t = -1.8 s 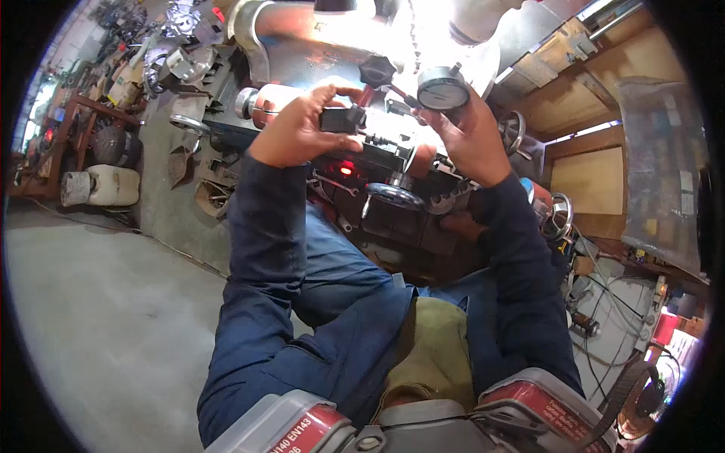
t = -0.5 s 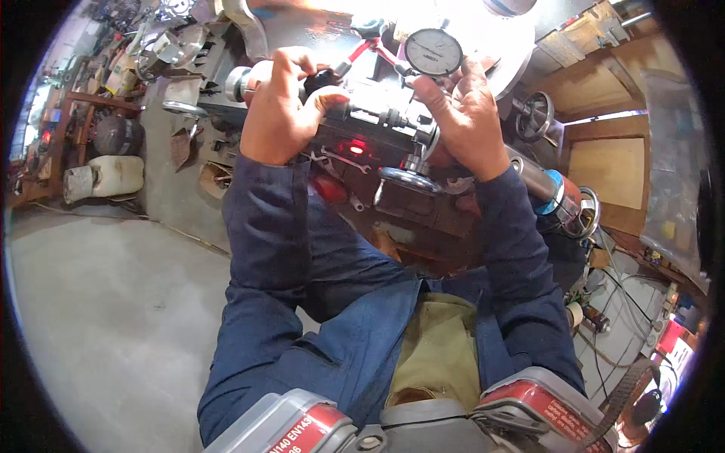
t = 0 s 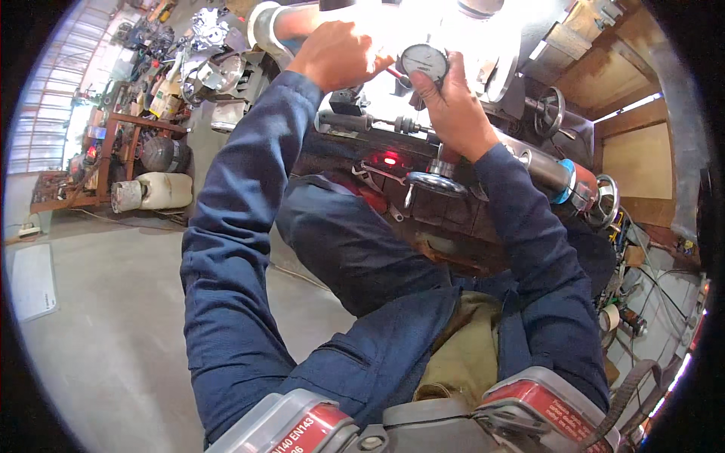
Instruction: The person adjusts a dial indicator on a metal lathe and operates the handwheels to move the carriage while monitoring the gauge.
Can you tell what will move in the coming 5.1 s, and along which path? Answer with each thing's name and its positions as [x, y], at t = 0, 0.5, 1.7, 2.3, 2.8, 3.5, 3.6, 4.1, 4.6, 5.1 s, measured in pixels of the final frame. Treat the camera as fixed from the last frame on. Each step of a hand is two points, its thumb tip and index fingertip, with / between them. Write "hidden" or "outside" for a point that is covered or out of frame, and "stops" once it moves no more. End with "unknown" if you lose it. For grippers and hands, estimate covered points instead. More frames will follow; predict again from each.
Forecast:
left hand: [389, 56]/[373, 51] [382, 49]/[383, 37] [362, 87]/[356, 52] [362, 103]/[353, 81] [368, 106]/[360, 70] [382, 54]/[392, 41] [379, 58]/[384, 47] [379, 44]/[378, 37] [366, 55]/[367, 46] [382, 55]/[380, 46]
right hand: [415, 76]/[438, 60] [410, 77]/[428, 63] [414, 76]/[432, 55] [417, 78]/[427, 65] [417, 80]/[428, 69] [413, 81]/[431, 62] [415, 80]/[433, 62] [419, 85]/[417, 62] [410, 87]/[427, 76] [423, 86]/[409, 56]

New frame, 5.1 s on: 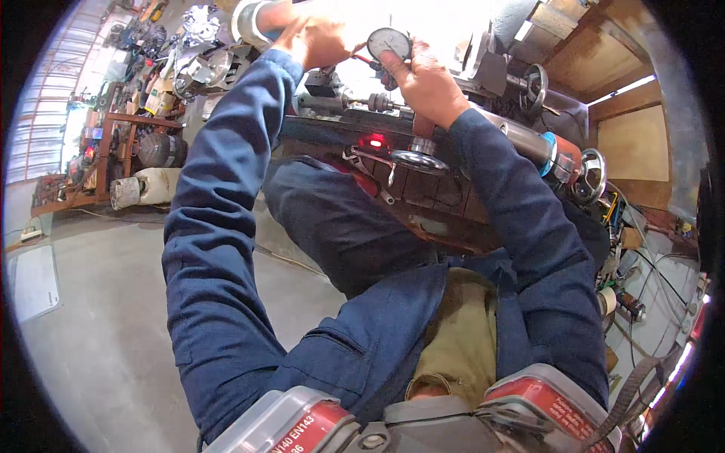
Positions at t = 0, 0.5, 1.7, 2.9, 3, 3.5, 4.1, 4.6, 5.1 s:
dial indicator on red-armed magnetic stand: [387, 46] [390, 47] [400, 47] [400, 47] [401, 48] [404, 44] [387, 47] [379, 49] [363, 54]
chrome spindle handwheel: [590, 176] [590, 176] [590, 176] [605, 184] [605, 184] [591, 175] stops
left hand: [355, 40]/[354, 32] [350, 42]/[348, 35] [325, 59]/[334, 68] [332, 62]/[337, 60] [342, 71]/[336, 62] [349, 73]/[336, 65] [309, 98]/[311, 68] [308, 95]/[316, 84] [333, 44]/[323, 35]
right hand: [396, 67]/[380, 39] [381, 62]/[398, 51] [525, 92]/[535, 77] [602, 185]/[601, 177] [599, 206]/[602, 200] [406, 81]/[420, 70] [391, 79]/[399, 57] [380, 77]/[395, 51] [360, 71]/[388, 49]

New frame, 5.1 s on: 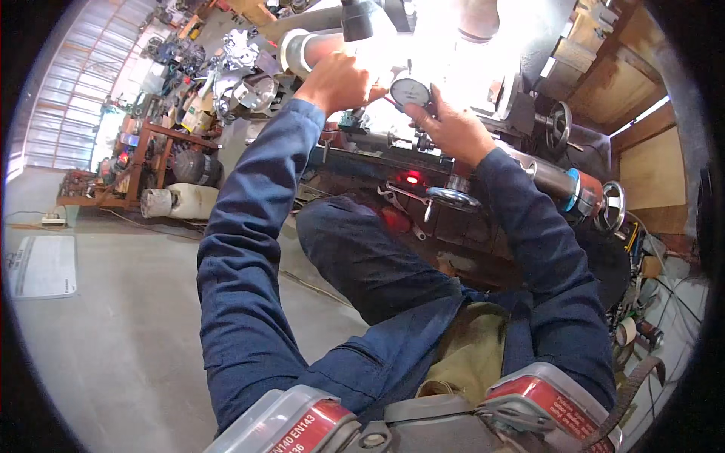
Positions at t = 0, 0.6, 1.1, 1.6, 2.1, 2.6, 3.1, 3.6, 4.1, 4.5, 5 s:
dial indicator on red-armed magnetic stand: [409, 94] [398, 94] [398, 89] [402, 93] [401, 93] [400, 94] [390, 93] [396, 92] [414, 90] stops
left hand: [382, 82]/[372, 73] [373, 77]/[366, 72] [379, 67]/[374, 64] [381, 73]/[380, 66] [377, 79]/[377, 67] [377, 76]/[378, 65] [375, 82]/[373, 73] [369, 79]/[362, 70] [359, 133]/[360, 105] [362, 133]/[357, 97] [360, 130]/[359, 104]
right hand: [408, 111]/[431, 90] [397, 113]/[417, 96] [395, 104]/[419, 77] [395, 106]/[424, 88] [397, 105]/[430, 83] [391, 105]/[415, 84] [388, 105]/[408, 82] [393, 108]/[421, 83] [414, 104]/[428, 95] [429, 99]/[433, 85] [434, 96]/[444, 75]

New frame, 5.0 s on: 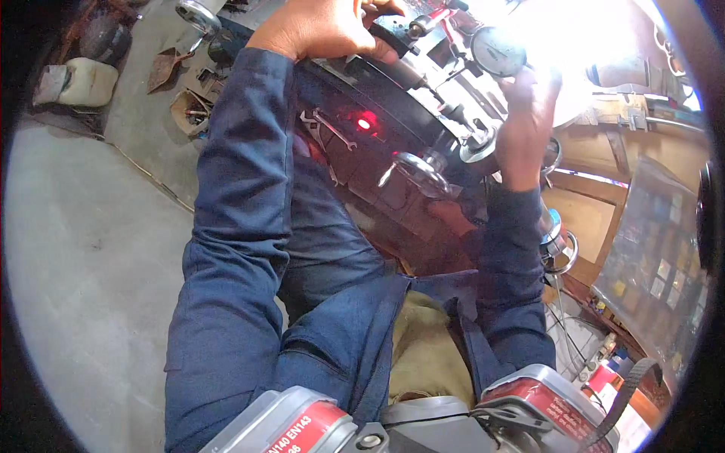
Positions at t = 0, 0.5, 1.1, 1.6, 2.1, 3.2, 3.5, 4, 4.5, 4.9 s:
left hand: [385, 48]/[400, 15] outside outside outside outside/[318, 11] [231, 8]/outside outside outside outside [405, 81]/[409, 58]
right hand: [522, 82]/[525, 63] [563, 254]/[561, 248] [566, 241]/[562, 238] [567, 264]/[560, 260] [550, 261]/[545, 260] [263, 6]/outside [274, 22]/[288, 22] [273, 15]/outside [315, 104]/[335, 42] [450, 125]/[472, 91]

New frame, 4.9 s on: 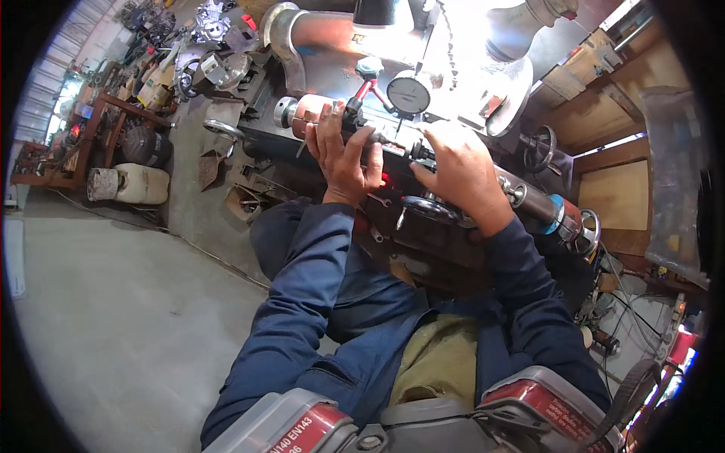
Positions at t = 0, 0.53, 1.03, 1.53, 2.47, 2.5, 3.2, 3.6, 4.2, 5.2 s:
left hand: [376, 143]/[370, 126] [382, 145]/[376, 129] [385, 136]/[377, 126] [279, 97]/[294, 93] [290, 90]/[295, 93] [289, 90]/[294, 93] [287, 90]/[297, 96] [292, 88]/[301, 96] [297, 93]/[307, 103] [382, 144]/[389, 135]
right hand: [421, 163]/[428, 128] [421, 165]/[427, 140] [421, 164]/[427, 140] [420, 163]/[427, 139] [591, 256]/[595, 249] [589, 259]/[593, 250] [597, 224]/[589, 217] [585, 253]/[582, 249] [619, 211]/[628, 203] [422, 165]/[428, 142]

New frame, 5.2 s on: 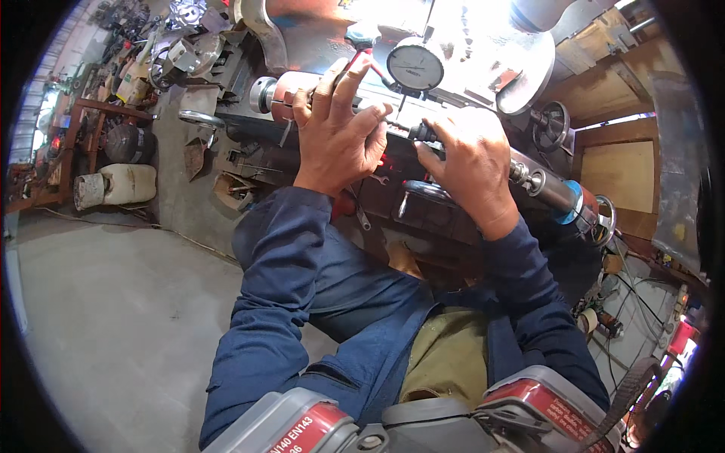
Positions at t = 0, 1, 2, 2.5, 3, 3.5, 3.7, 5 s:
round steel tailstock knob: [263, 95] [268, 94] [295, 97] [289, 103] [287, 102] [268, 98] stops
left hand: [379, 124]/[387, 114] [265, 69]/[277, 73] [293, 41]/[305, 67] [290, 44]/[301, 70] [292, 41]/[301, 73] [247, 88]/[264, 53] [257, 82]/[260, 72] [254, 60]/[261, 63]
right hand: [427, 148]/[434, 121] [431, 143]/[439, 118] [372, 236]/[372, 233] [358, 229]/[361, 221] [372, 220]/[381, 214] [405, 239]/[408, 224] [467, 263]/[462, 235] [594, 223]/[590, 218]

